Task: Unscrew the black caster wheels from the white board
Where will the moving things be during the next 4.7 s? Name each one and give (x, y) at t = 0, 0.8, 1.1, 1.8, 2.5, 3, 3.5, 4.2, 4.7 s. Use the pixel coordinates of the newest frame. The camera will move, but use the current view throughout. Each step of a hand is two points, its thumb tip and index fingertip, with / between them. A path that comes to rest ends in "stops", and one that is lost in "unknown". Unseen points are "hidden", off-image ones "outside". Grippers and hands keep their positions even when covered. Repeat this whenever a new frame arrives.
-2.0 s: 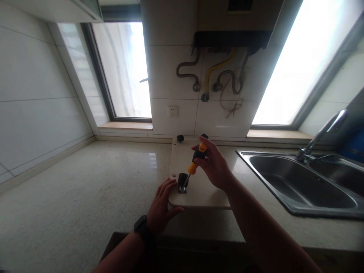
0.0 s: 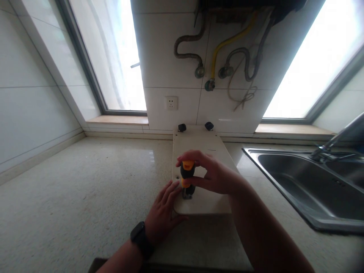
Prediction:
orange and black screwdriver: (187, 176) (188, 193) (188, 188) (188, 187) (189, 175) (194, 174) (195, 182) (183, 173) (183, 179)
left hand: (187, 219)/(182, 188) (184, 218)/(182, 190) (184, 218)/(183, 190) (182, 216)/(180, 191) (180, 211)/(178, 187) (181, 211)/(182, 193) (178, 222)/(179, 201) (167, 221)/(172, 202) (165, 220)/(172, 212)
right hand: (186, 184)/(178, 161) (189, 194)/(182, 175) (190, 188)/(187, 173) (187, 181)/(185, 166) (188, 167)/(177, 156) (186, 169)/(192, 144) (194, 170)/(189, 152) (175, 168)/(180, 146) (175, 173)/(176, 157)

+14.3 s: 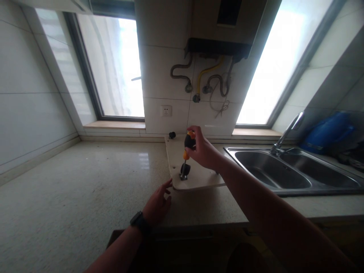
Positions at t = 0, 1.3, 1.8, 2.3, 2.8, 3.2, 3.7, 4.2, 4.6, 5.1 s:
orange and black screwdriver: (187, 150) (194, 157) (200, 161) (202, 165) (212, 164) (233, 178) (248, 186) (243, 186) (236, 187) (225, 195)
left hand: (168, 197)/(171, 179) (169, 197)/(171, 179) (169, 197)/(171, 179) (168, 196)/(171, 179) (169, 196)/(171, 179) (169, 196)/(171, 179) (169, 196)/(171, 179) (169, 195)/(171, 179) (170, 194)/(172, 180) (183, 204)/(185, 196)
right hand: (186, 150)/(186, 132) (193, 158)/(190, 140) (201, 160)/(203, 145) (206, 167)/(206, 152) (217, 165)/(225, 152) (242, 177)/(250, 172) (254, 185)/(262, 183) (250, 185)/(256, 183) (245, 186)/(250, 184) (233, 191)/(237, 188)

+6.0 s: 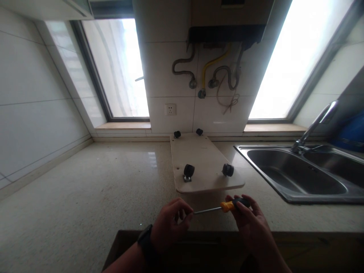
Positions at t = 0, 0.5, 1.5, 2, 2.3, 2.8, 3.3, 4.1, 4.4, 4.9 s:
orange and black screwdriver: (230, 206) (231, 207) (226, 208) (227, 208) (226, 208) (226, 208) (226, 208) (235, 210) (237, 179) (211, 157)
left hand: (190, 215)/(191, 215) (144, 176)/(144, 174) (128, 179)/(127, 179) (127, 180)/(125, 181) (126, 179)/(125, 180) (125, 180)/(124, 181) (124, 180)/(124, 178) (152, 185)/(154, 180) (177, 204)/(178, 195) (176, 202)/(178, 196)
right hand: (240, 202)/(244, 197) (240, 203)/(244, 199) (235, 204)/(239, 199) (234, 205)/(239, 199) (234, 206)/(239, 199) (234, 205)/(239, 199) (233, 206)/(238, 199) (243, 201)/(245, 191) (246, 174)/(254, 162) (213, 155)/(223, 141)

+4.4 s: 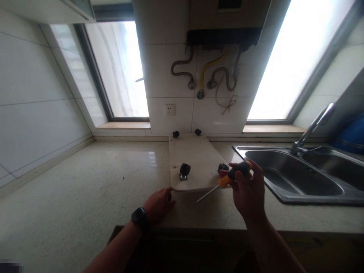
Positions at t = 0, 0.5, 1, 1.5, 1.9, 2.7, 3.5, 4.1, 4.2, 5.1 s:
orange and black screwdriver: (229, 177) (203, 156) (197, 157) (191, 159) (198, 174) (205, 178) (200, 180) (198, 178) (198, 180) (199, 166)
black caster wheel: (185, 170) (185, 170) (185, 170) (185, 170) (185, 170) (184, 183) (185, 185) (187, 188) stops
left hand: (173, 201)/(174, 193) (171, 199)/(174, 193) (171, 199)/(174, 195) (170, 197)/(173, 198) (169, 188)/(173, 179) (188, 190)/(187, 176) (187, 190)/(187, 177) (180, 192)/(174, 175) (176, 192)/(170, 178) (180, 189)/(181, 195)
right hand: (236, 172)/(245, 161) (206, 154)/(216, 140) (199, 157)/(205, 141) (190, 164)/(188, 148) (196, 177)/(198, 165) (205, 181)/(210, 168) (199, 184)/(202, 172) (190, 175)/(203, 174) (189, 178)/(202, 178) (189, 172)/(199, 158)

